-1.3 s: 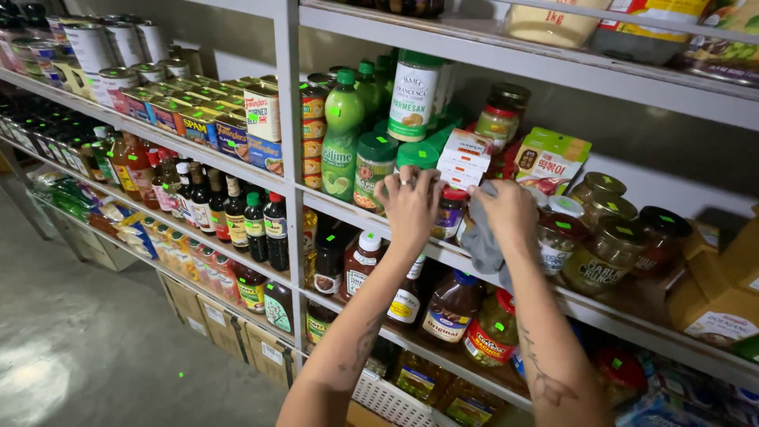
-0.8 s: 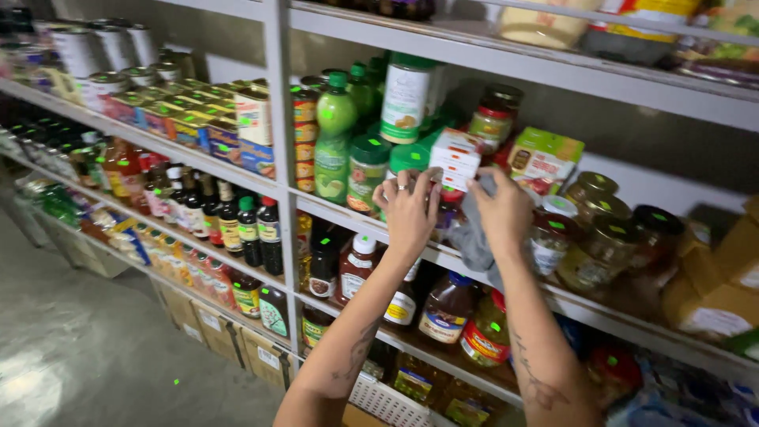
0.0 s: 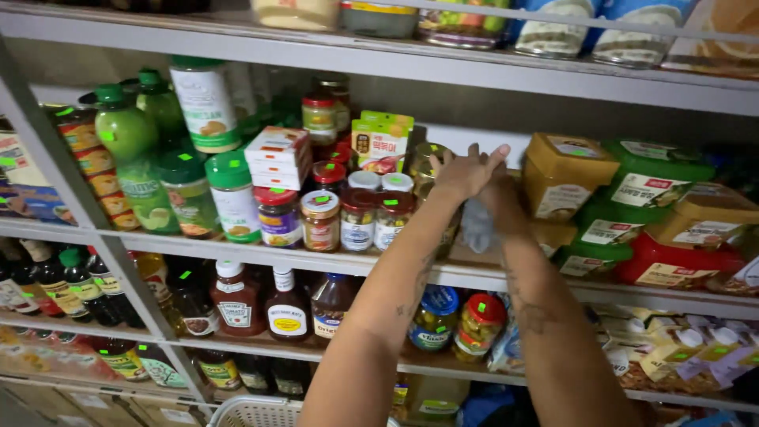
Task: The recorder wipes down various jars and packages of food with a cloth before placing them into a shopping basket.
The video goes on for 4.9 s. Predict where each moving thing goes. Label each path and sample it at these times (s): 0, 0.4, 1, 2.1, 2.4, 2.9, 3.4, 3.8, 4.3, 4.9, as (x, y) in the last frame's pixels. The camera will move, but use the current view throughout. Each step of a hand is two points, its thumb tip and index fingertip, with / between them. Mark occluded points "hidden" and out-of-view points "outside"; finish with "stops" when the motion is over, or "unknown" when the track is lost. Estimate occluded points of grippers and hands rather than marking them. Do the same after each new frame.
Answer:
gray cloth: (477, 225) (480, 212) (403, 376) outside outside (517, 415) (436, 426) outside (379, 386) (412, 385)
chili crunch jar with black lid and orange label: (476, 175) (483, 155) (355, 356) outside (404, 413) outside outside (353, 402) (360, 415) (367, 405)
left hand: (503, 146)/(477, 155) (460, 142)/(466, 118) (370, 378)/(364, 310) outside/(365, 420) (406, 403)/(396, 383) outside/(389, 418) outside/(397, 412) (324, 376)/(333, 364) (357, 386)/(347, 364) (347, 381)/(348, 354)
right hand: (482, 177)/(487, 172) (475, 164)/(497, 129) (402, 323)/(401, 279) (365, 414)/(358, 397) outside/(414, 415) (516, 381)/(502, 360) (421, 404)/(418, 375) outside/(412, 413) (372, 385)/(382, 355) (402, 371)/(406, 370)

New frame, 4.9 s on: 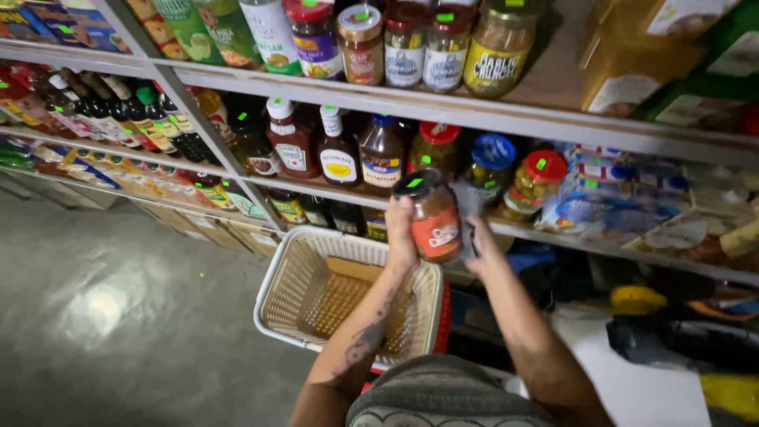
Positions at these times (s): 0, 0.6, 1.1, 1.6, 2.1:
gray cloth: (470, 219) (465, 188) (456, 203) (465, 245) (462, 206)
left hand: (413, 194)/(414, 176) (431, 200)/(418, 183) (428, 203)/(417, 191) (432, 197)/(416, 171) (423, 207)/(421, 190)
right hand: (462, 206)/(465, 208) (456, 187)/(453, 170) (456, 192)/(447, 201) (471, 207)/(462, 205) (457, 189)/(443, 177)

